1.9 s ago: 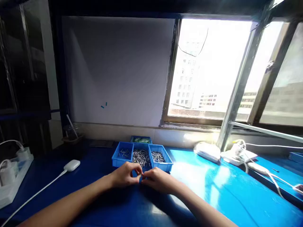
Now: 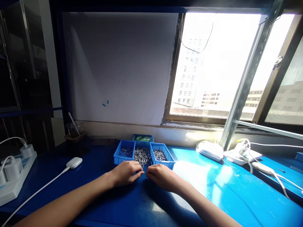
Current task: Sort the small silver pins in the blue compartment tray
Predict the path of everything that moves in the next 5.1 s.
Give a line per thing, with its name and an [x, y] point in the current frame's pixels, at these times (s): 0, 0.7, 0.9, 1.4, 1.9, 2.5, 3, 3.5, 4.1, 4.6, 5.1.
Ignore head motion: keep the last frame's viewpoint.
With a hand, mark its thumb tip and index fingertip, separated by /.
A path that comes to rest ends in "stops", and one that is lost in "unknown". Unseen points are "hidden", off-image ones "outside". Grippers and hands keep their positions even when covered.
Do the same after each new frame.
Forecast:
left hand: [141, 173]/[142, 174] [140, 176]/[140, 178] [142, 173]/[143, 174] [141, 175]/[141, 176] [141, 173]/[143, 173] [140, 175]/[141, 174] [141, 173]/[141, 174] [141, 174]/[139, 177] [140, 169]/[142, 171] [141, 166]/[139, 171] [141, 170]/[140, 173]
right hand: [147, 174]/[149, 180] [147, 172]/[148, 177] [146, 175]/[148, 181] [146, 172]/[147, 178] [147, 172]/[149, 178] [145, 175]/[144, 175] [147, 174]/[147, 179] [147, 172]/[146, 177] [149, 169]/[151, 174] [148, 169]/[150, 175] [149, 166]/[153, 175]

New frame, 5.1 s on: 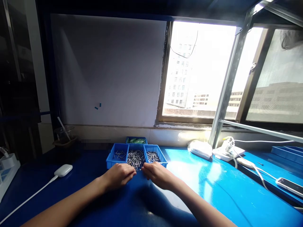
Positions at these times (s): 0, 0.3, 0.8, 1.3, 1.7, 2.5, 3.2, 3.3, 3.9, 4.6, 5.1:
small silver pin: [139, 171] [137, 171] [136, 168] [134, 171] [135, 172] [135, 176] [136, 178] [138, 178] stops
left hand: [134, 173]/[134, 176] [133, 172]/[131, 178] [133, 169]/[135, 165] [131, 175]/[132, 172] [131, 176]/[133, 172] [132, 177]/[134, 176] [133, 179]/[133, 180] [134, 178]/[133, 181] [135, 180]/[136, 181] [136, 181]/[138, 182] [134, 180]/[134, 181]
right hand: [143, 168]/[146, 177] [148, 174]/[140, 174] [150, 166]/[140, 161] [142, 182]/[135, 177] [138, 183]/[136, 174] unknown

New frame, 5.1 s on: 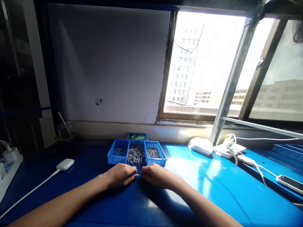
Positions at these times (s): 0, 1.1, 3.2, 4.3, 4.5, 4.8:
right hand: [144, 176]/[142, 179] [144, 174]/[145, 178] [150, 212]/[135, 211] [142, 171]/[144, 175] [141, 172]/[143, 176] [140, 173]/[143, 177]

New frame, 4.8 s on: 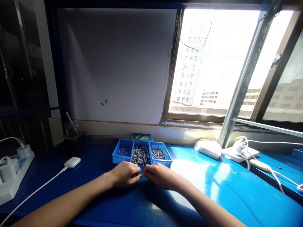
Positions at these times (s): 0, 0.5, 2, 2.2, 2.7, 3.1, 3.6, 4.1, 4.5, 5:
left hand: [140, 175]/[136, 176] [139, 175]/[136, 176] [140, 174]/[140, 173] [141, 173]/[139, 173] [139, 173]/[136, 175] [138, 174]/[136, 175] [138, 175]/[136, 176] [139, 172]/[139, 173] [140, 173]/[141, 173] [140, 175]/[143, 173]
right hand: [145, 173]/[147, 177] [145, 175]/[145, 178] [150, 176]/[143, 175] [147, 174]/[144, 175] [149, 173]/[147, 176] [149, 171]/[145, 175] [147, 175]/[144, 177] [146, 173]/[145, 179] [146, 170]/[148, 177] [145, 175]/[144, 179]

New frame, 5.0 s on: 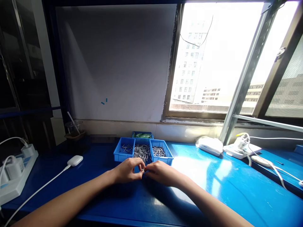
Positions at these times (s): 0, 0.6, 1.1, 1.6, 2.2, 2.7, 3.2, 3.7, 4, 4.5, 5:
left hand: [141, 172]/[145, 171] [142, 166]/[141, 169] [145, 168]/[142, 169] [140, 167]/[140, 169] [142, 165]/[142, 166] [141, 170]/[139, 172] [140, 168]/[140, 170] [143, 170]/[145, 170] [141, 176]/[143, 174] [142, 173]/[142, 172] [140, 173]/[141, 172]
right hand: [147, 173]/[146, 177] [148, 166]/[151, 171] [146, 171]/[150, 178] [149, 166]/[150, 169] [149, 166]/[152, 173] [149, 166]/[147, 169] [150, 166]/[150, 170] [147, 170]/[148, 176] stops

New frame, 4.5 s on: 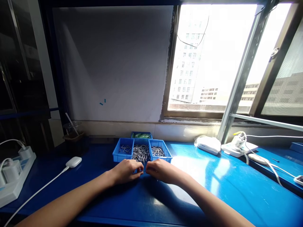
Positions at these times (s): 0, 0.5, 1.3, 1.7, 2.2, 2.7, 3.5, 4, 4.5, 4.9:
small silver pin: [144, 172] [144, 173] [144, 173] [144, 172] [144, 169] [146, 169] [145, 167] [143, 166] [145, 169] [144, 165]
left hand: [141, 174]/[142, 173] [139, 174]/[140, 173] [139, 174]/[140, 174] [138, 173]/[139, 174] [141, 171]/[138, 173] [143, 169]/[144, 169] [141, 169]/[140, 170] [141, 166]/[135, 169] [143, 168]/[141, 169] [139, 169]/[137, 173]
right hand: [148, 172]/[147, 175] [147, 172]/[148, 176] [147, 172]/[148, 177] [147, 171]/[147, 175] [147, 169]/[150, 174] [147, 172]/[149, 178] [147, 167]/[149, 173] [147, 169]/[149, 173] [146, 168]/[149, 173] [147, 163]/[150, 169]

